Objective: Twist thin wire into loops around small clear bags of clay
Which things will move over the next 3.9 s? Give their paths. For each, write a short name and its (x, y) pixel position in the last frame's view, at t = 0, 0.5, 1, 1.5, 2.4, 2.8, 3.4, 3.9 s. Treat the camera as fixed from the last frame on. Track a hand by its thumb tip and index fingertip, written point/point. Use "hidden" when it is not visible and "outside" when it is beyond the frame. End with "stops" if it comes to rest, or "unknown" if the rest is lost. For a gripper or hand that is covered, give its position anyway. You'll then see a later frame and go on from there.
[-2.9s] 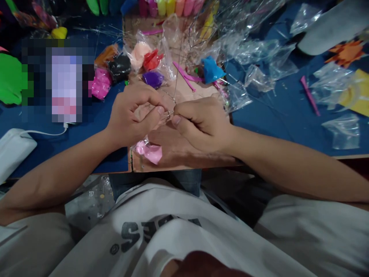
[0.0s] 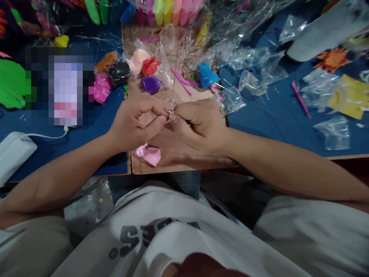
left hand: (168, 118)/(162, 121) (168, 119)/(160, 121) (168, 118)/(160, 124) (168, 119)/(161, 126) (168, 120)/(159, 125) (160, 110)/(159, 113) (161, 111)/(155, 112) (161, 111)/(163, 104)
right hand: (169, 119)/(187, 130) (170, 124)/(184, 135) (171, 122)/(183, 133) (170, 124)/(183, 136) (166, 129)/(181, 138) (177, 92)/(179, 105) (168, 113)/(165, 119) (169, 112)/(161, 116)

